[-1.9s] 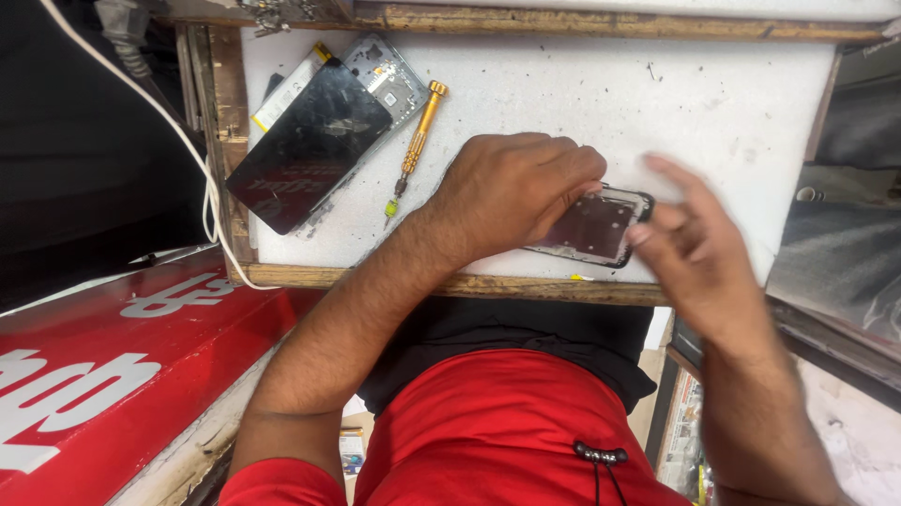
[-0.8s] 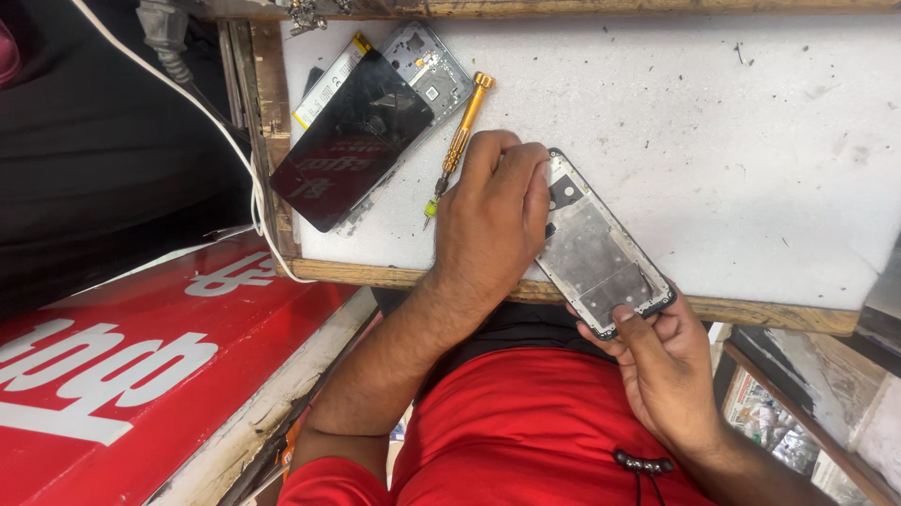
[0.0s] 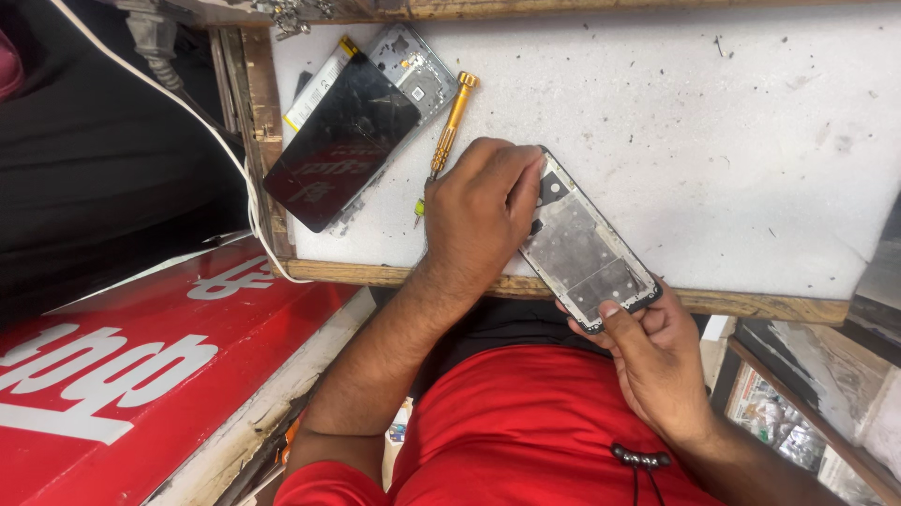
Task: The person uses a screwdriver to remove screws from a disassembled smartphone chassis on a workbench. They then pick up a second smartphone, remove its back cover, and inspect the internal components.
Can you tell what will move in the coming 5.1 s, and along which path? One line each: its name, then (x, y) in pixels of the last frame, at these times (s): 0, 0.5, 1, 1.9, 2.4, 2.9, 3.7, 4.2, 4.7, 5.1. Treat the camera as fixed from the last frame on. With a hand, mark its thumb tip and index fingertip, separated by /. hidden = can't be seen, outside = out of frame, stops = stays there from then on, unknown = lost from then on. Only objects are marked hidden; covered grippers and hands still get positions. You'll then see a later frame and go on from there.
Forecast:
left hand: (540, 163)/(534, 151) (515, 156)/(516, 141) (528, 157)/(537, 135) (520, 114)/(505, 114) (539, 184)/(533, 170) (534, 174)/(529, 160) (541, 173)/(537, 157) (544, 169)/(541, 157) (542, 168)/(536, 155) (524, 158)/(536, 133)
right hand: (611, 304)/(603, 273) (612, 306)/(611, 263) (627, 304)/(636, 252) (626, 299)/(633, 248) (623, 302)/(630, 252) (620, 303)/(625, 254) stops

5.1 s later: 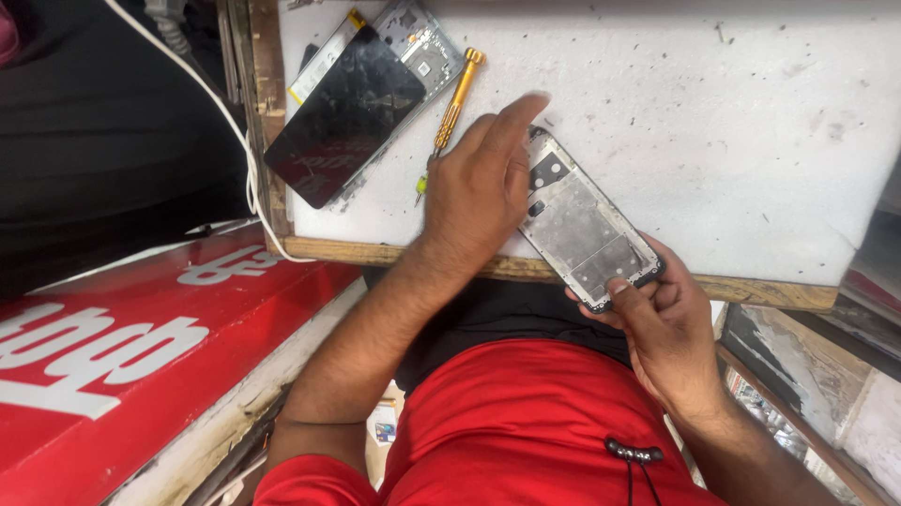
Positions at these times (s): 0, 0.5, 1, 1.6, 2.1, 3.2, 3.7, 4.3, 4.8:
smartphone chassis frame: (577, 219) (566, 234) (559, 234) (570, 206) stops
left hand: (526, 137)/(538, 111) (548, 151)/(534, 136) (571, 165)/(540, 130) (649, 248)/(646, 236) (661, 260)/(656, 246) (658, 245)/(648, 242) (656, 243)/(646, 241) (658, 253)/(650, 248) (657, 256)/(644, 254)
right hand: (619, 284)/(621, 238) (618, 291)/(616, 245) (612, 285)/(609, 239) (630, 267)/(619, 246) (632, 271)/(617, 254) (621, 278)/(613, 260) stops

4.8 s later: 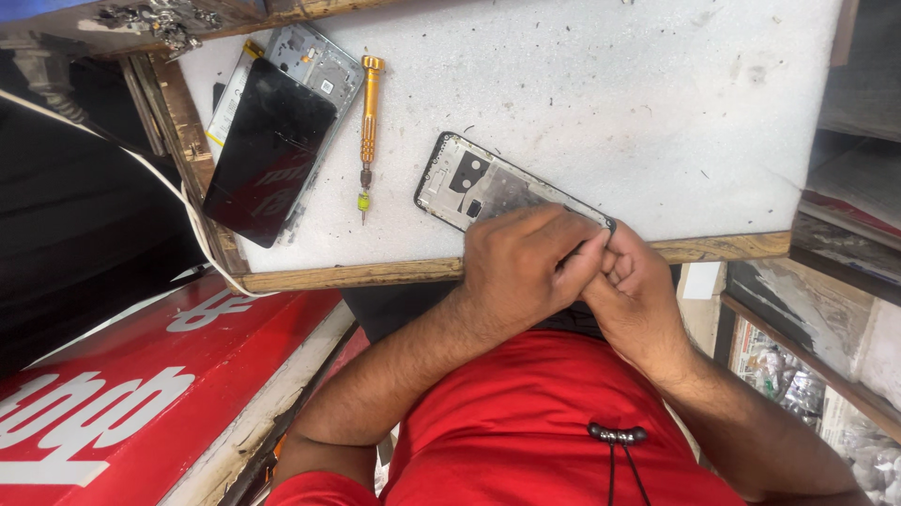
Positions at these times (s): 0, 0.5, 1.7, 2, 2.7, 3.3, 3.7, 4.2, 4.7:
smartphone chassis frame: (512, 200) (515, 201) (516, 202) (556, 190) (384, 196) (399, 199) (459, 191) (456, 194) (408, 181)
small metal scraper blade: hidden hidden hidden (414, 195) hidden hidden (363, 206) stops
left hand: (599, 236)/(587, 235) (602, 230)/(589, 231) (598, 232)/(589, 229) (432, 205)/(426, 181) (359, 253)/(462, 168) (394, 256)/(480, 191) (499, 265)/(457, 156) (502, 260)/(440, 156) (447, 240)/(448, 167)
right hand: (574, 262)/(569, 247) (578, 261)/(572, 246) (578, 263)/(572, 237) (612, 258)/(615, 214) (547, 240)/(525, 216) (548, 237)/(521, 233) (521, 230)/(536, 216) (518, 224)/(532, 215) (629, 212)/(611, 219)

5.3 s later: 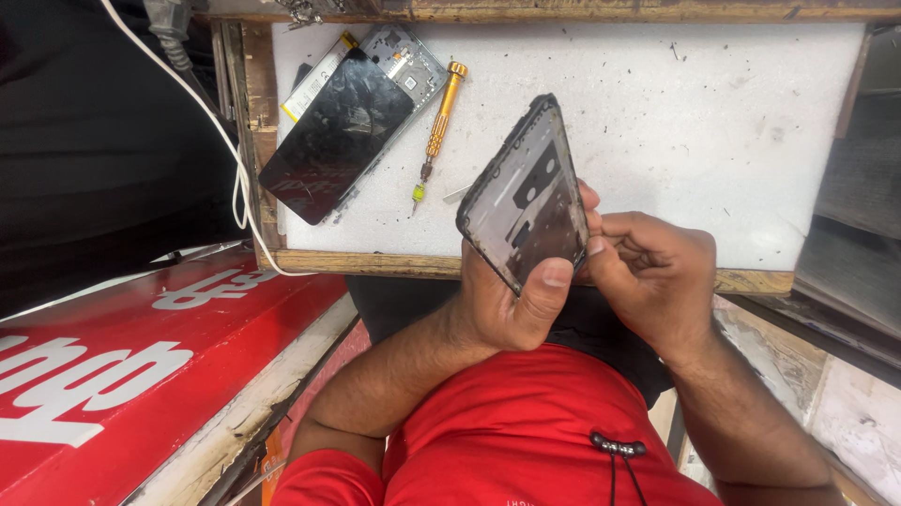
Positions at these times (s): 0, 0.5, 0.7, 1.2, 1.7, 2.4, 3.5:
smartphone chassis frame: (529, 200) (530, 205) (532, 208) (536, 218) (543, 215) (538, 215) (498, 173)
left hand: (564, 265)/(583, 217) (566, 275)/(581, 211) (566, 274)/(581, 213) (574, 282)/(581, 210) (573, 275)/(560, 190) (573, 273)/(559, 187) (536, 222)/(517, 163)
right hand: (592, 236)/(584, 225) (590, 240)/(585, 223) (593, 237)/(586, 225) (596, 238)/(590, 224) (587, 237)/(586, 222) (589, 238)/(578, 223) (648, 219)/(636, 227)

